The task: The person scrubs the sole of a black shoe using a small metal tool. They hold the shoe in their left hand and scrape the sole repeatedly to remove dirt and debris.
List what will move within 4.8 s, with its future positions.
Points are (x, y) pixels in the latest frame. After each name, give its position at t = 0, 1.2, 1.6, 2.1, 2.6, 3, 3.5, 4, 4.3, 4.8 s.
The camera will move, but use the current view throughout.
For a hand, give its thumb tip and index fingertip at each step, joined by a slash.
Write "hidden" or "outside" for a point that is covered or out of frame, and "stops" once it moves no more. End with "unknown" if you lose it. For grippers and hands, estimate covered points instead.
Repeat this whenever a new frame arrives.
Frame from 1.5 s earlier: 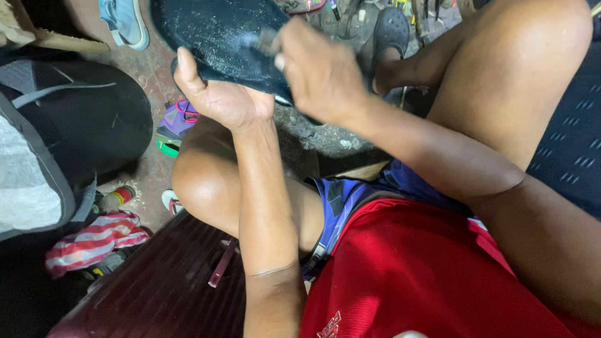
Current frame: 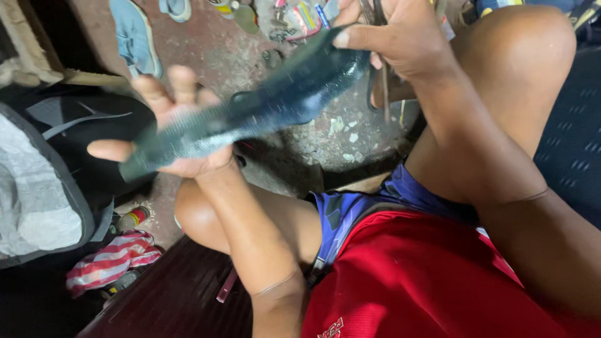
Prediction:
black rubber shoe sole: (258, 105) (236, 42) (209, 14) (210, 4) (209, 14) (204, 13) (210, 18) (209, 18) (208, 21) (204, 24)
metal scissors: (380, 47) hidden outside (242, 35) outside (252, 29) (240, 44) (239, 35) (238, 51) (228, 53)
left hand: (89, 149)/(137, 62) (190, 37)/(220, 6) (162, 24)/outside (181, 31)/outside (182, 37)/outside (168, 43)/outside (175, 47)/(200, 18) (178, 53)/(198, 23) (172, 55)/(191, 6) (155, 58)/outside

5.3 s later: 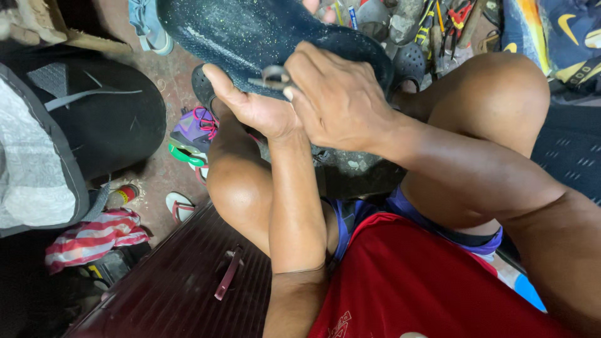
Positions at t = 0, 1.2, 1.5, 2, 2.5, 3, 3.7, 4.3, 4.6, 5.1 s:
black rubber shoe sole: (265, 42) (270, 39) (273, 41) (274, 40) (254, 57) (288, 42) (315, 56) (327, 49) (328, 55) (290, 82)
metal scissors: (280, 81) (281, 86) (281, 103) (284, 101) (319, 81) (386, 38) (379, 40) (397, 31) (399, 32) (359, 52)
left hand: (208, 73)/(249, 28) (210, 74)/(246, 34) (210, 74)/(242, 36) (207, 73)/(287, 7) (203, 75)/(268, 18) (201, 52)/(241, 7) (263, 30)/(262, 36) (263, 45)/(265, 55) (227, 46)/(245, 63) (198, 52)/outside
right hand: (294, 95)/(299, 78) (295, 98)/(298, 83) (298, 112)/(299, 98) (297, 110)/(296, 93) (322, 100)/(324, 77) (346, 49)/(366, 23) (341, 50)/(364, 26) (357, 42)/(374, 21) (357, 51)/(370, 31) (329, 84)/(334, 54)

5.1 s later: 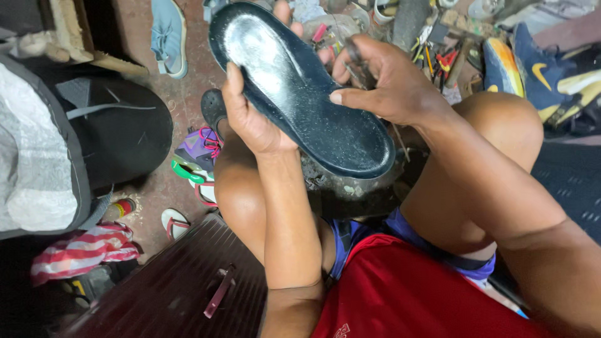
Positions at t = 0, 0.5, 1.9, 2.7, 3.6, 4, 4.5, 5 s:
black rubber shoe sole: (302, 97) (293, 81) (284, 88) (286, 82) (299, 81) (303, 82) (299, 82) (300, 88)
metal scissors: (364, 75) (334, 65) (288, 57) (287, 59) (296, 40) (299, 38) (298, 40) (290, 58)
left hand: (224, 66)/(263, 19) (217, 78)/(261, 24) (228, 70)/(244, 27) (238, 65)/(253, 27) (253, 63)/(275, 33) (253, 63)/(280, 34) (253, 65)/(276, 33) (248, 66)/(277, 42)
right hand: (336, 101)/(342, 75) (327, 73)/(340, 58) (291, 73)/(295, 51) (298, 76)/(299, 58) (307, 57)/(309, 41) (306, 57)/(309, 42) (306, 56)/(307, 36) (304, 65)/(307, 53)

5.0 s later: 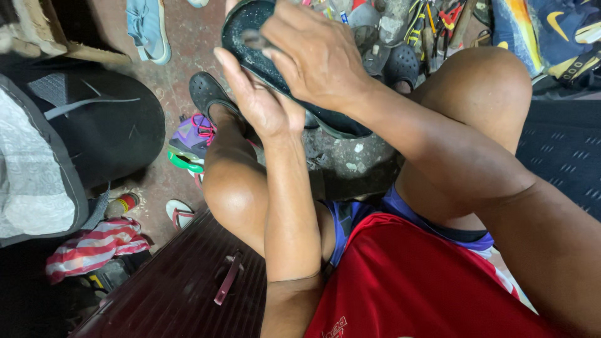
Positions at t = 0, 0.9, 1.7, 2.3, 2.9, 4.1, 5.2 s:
black rubber shoe sole: (277, 73) (276, 68) (289, 91) (280, 79) (275, 58) (297, 42) (296, 52)
metal scissors: (258, 42) (314, 26) (306, 40) (316, 55) (352, 37) (386, 32) (377, 47)
left hand: (217, 55)/(245, 25) (184, 55)/(212, 7) (239, 40)/(270, 24) (210, 43)/(253, 23) (179, 43)/outside (236, 34)/(245, 16) (229, 37)/(244, 26)
right hand: (275, 48)/(277, 35) (306, 40)/(311, 23) (330, 44)/(320, 41) (331, 56)/(324, 48) (331, 53)/(349, 25) (371, 42)/(395, 10) (359, 52)/(381, 24)

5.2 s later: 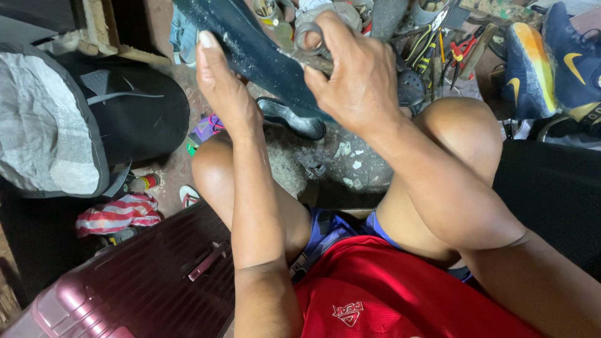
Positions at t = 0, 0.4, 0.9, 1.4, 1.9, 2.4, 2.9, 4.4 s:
black rubber shoe sole: (258, 56) (260, 53) (246, 64) (210, 46) (252, 57) (291, 69) (245, 61) (271, 65)
metal scissors: (317, 56) (318, 52) (304, 51) (373, 74) (377, 48) (353, 59) (291, 66) (322, 50)
left hand: (209, 41)/(225, 34) (205, 56)/(211, 14) (181, 61)/(208, 19) (136, 82)/(143, 27) (149, 119)/(201, 19) (282, 124)/(296, 72) (246, 103)/(259, 64) (225, 93)/(263, 47)
right hand: (306, 60)/(316, 37) (312, 57)/(319, 33) (302, 59)/(303, 33) (357, 6)/(364, 17) outside/(406, 7) (383, 46)/(391, 45) (298, 78)/(297, 64) (295, 40)/(306, 12)

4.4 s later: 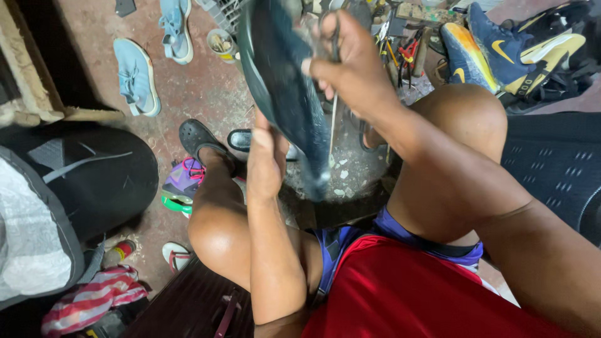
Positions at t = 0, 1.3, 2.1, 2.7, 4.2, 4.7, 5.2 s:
black rubber shoe sole: (289, 94) (278, 171) (280, 174) (283, 174) (277, 165) (271, 134) (267, 128)
metal scissors: (335, 70) (285, 93) (291, 96) (298, 103) (286, 97) (295, 112) (272, 96)
left hand: (260, 130)/(275, 77) (227, 105)/(279, 112) (243, 106)/(267, 104) (251, 108)/(269, 107) (240, 97)/(279, 111) (206, 107)/(237, 70) (211, 105)/(229, 81)
right hand: (305, 65)/(314, 36) (304, 93)/(291, 87) (303, 101)/(299, 99) (309, 109)/(300, 102) (309, 115)/(301, 112) (293, 122)/(299, 107) (276, 108)/(280, 89)

